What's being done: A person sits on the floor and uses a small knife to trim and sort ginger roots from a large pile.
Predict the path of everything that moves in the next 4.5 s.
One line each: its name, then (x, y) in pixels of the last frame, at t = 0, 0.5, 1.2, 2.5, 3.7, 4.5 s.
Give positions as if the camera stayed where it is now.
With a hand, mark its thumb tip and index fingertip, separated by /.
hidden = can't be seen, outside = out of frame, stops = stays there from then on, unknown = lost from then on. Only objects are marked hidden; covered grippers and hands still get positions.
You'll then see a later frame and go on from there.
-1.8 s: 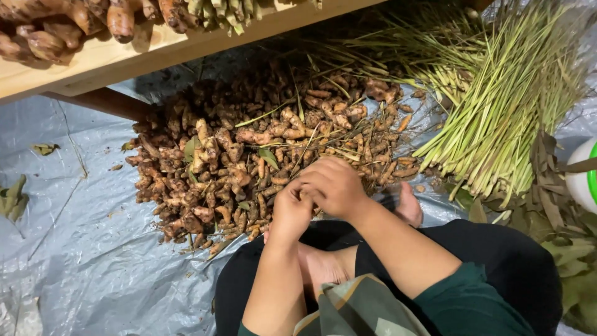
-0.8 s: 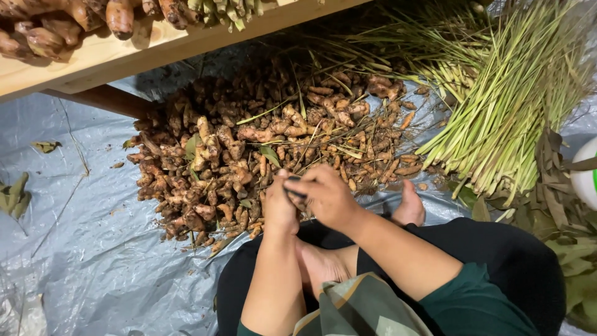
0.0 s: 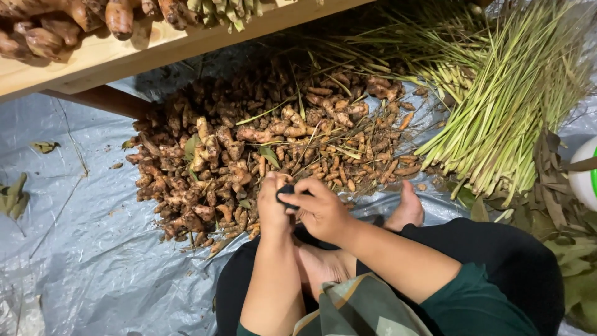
small black cloth: (285, 195) (286, 194) (302, 181) (297, 172) (319, 164) (427, 0)
small orange-brown root: hidden hidden (303, 193) (289, 179) (299, 160) hidden
left hand: (269, 174)/(293, 178) (266, 174)/(290, 179) (292, 182)/(309, 181) (290, 177)/(283, 165) (286, 157)/(284, 152) (298, 153)/(305, 145)
right hand: (285, 208)/(279, 197) (285, 205)/(278, 194) (301, 185)/(295, 171) (301, 178)/(292, 163) (308, 176)/(300, 158) outside

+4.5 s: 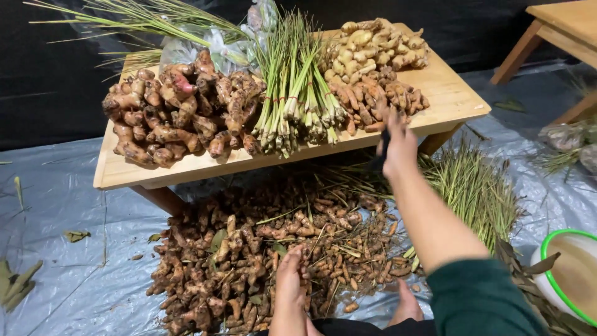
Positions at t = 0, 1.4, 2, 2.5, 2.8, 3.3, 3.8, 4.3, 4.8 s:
small black cloth: (382, 149) outside outside outside outside outside outside outside outside
left hand: (298, 252)/(303, 245) outside/(339, 311) outside/(342, 332) outside outside outside outside outside/(342, 335) outside/(334, 325)
right hand: (395, 112)/(383, 122) outside outside outside outside outside outside outside (368, 328)/(356, 319)

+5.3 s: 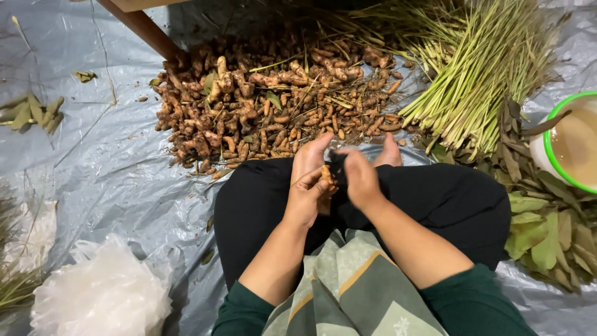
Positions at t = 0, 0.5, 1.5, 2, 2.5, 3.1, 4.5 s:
left hand: (329, 178)/(325, 164) (325, 180)/(317, 168) (326, 182)/(317, 174) (330, 181)/(322, 167) (322, 179)/(318, 166) (336, 193)/(320, 161) (334, 193)/(319, 163)
right hand: (350, 159)/(337, 152) (340, 168)/(327, 162) (331, 170)/(321, 167) (338, 166)/(330, 163) (331, 167)/(327, 153) (330, 171)/(332, 157) (330, 163)/(321, 165)

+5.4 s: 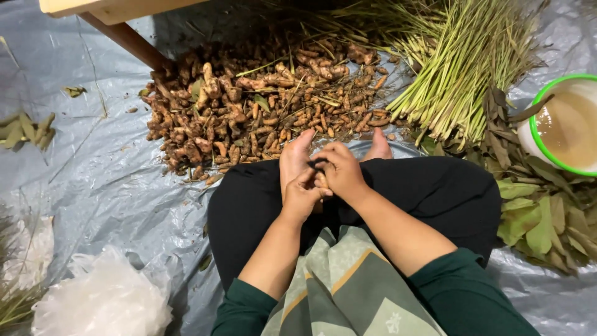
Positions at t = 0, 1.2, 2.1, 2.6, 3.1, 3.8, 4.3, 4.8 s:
small black cloth: (317, 164) (319, 176) (326, 166) (331, 164) (345, 159) (347, 160) (342, 164) (337, 166)
left hand: (333, 194)/(317, 163) (318, 185)/(302, 156) (335, 188)/(322, 168) (321, 182)/(313, 162) (323, 179)/(315, 156) (306, 166)/(315, 158) (319, 175)/(315, 163) (322, 176)/(322, 165)
right hand: (322, 161)/(313, 161) (319, 179)/(310, 179) (325, 158)/(317, 161) (329, 160)/(327, 160) (351, 146)/(341, 143) (358, 145)/(347, 142) (351, 150)/(339, 146) (349, 152)/(334, 151)

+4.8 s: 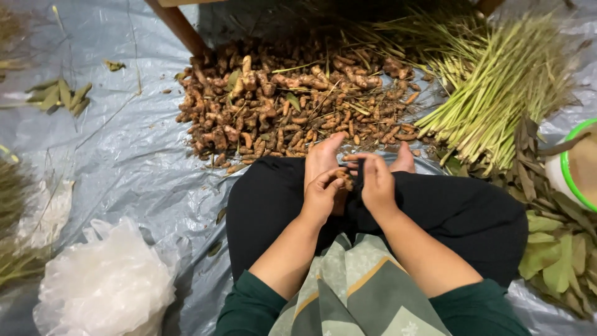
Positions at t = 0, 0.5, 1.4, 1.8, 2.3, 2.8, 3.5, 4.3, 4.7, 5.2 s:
small black cloth: (358, 172) (365, 174) (432, 65) outside (380, 174) (344, 168) (344, 164) (334, 165) (330, 162) (353, 150)
small orange-brown root: (344, 177) (343, 174) (437, 22) hidden hidden hidden hidden hidden hidden hidden
small orange-brown root: hidden hidden hidden hidden hidden hidden hidden (255, 138) (289, 129) (294, 96)
left hand: (340, 180)/(342, 170) (343, 176)/(339, 166) (316, 179)/(314, 179) (332, 188)/(336, 185) (322, 169)/(316, 166) (244, 157)/(242, 151) (257, 145)/(252, 137) (254, 144)/(250, 136) (268, 129)/(284, 116) (286, 92)/(282, 80)
right hand: (372, 159)/(357, 157) (366, 161)/(356, 160) (448, 27)/(435, 31) outside (379, 162)/(391, 139) (333, 163)/(332, 159) (337, 163)/(335, 157) (325, 164)/(327, 155) (320, 162)/(324, 150) (358, 136)/(355, 138)

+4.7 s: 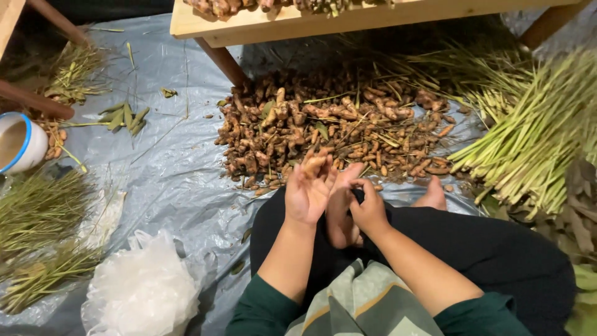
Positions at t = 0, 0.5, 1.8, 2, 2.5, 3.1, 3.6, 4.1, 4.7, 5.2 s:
small black cloth: (357, 196) (383, 181) (348, 124) (331, 137) (356, 122) (359, 165) (379, 168) (408, 171) (493, 99) (465, 125)
small orange-brown root: (314, 164) (322, 130) (334, 135) (337, 134) (344, 134) (351, 155) (341, 183) (319, 182) (166, 246) (161, 164)
left hand: (294, 164)/(310, 152) (314, 126)/(311, 114) (307, 121)/(334, 116) (300, 122)/(330, 113) (327, 117)/(342, 110) (336, 141)/(354, 134) (323, 163)/(341, 155) (301, 167)/(311, 161) (132, 220)/(142, 222) (130, 145)/(140, 146)
right hand: (347, 194)/(351, 183) (389, 167)/(385, 169) (351, 128)/(340, 116) (323, 145)/(319, 134) (353, 114)/(351, 106) (347, 162)/(348, 154) (372, 183)/(366, 178) (394, 172)/(392, 158) (526, 65)/(500, 76) (474, 102)/(474, 110)

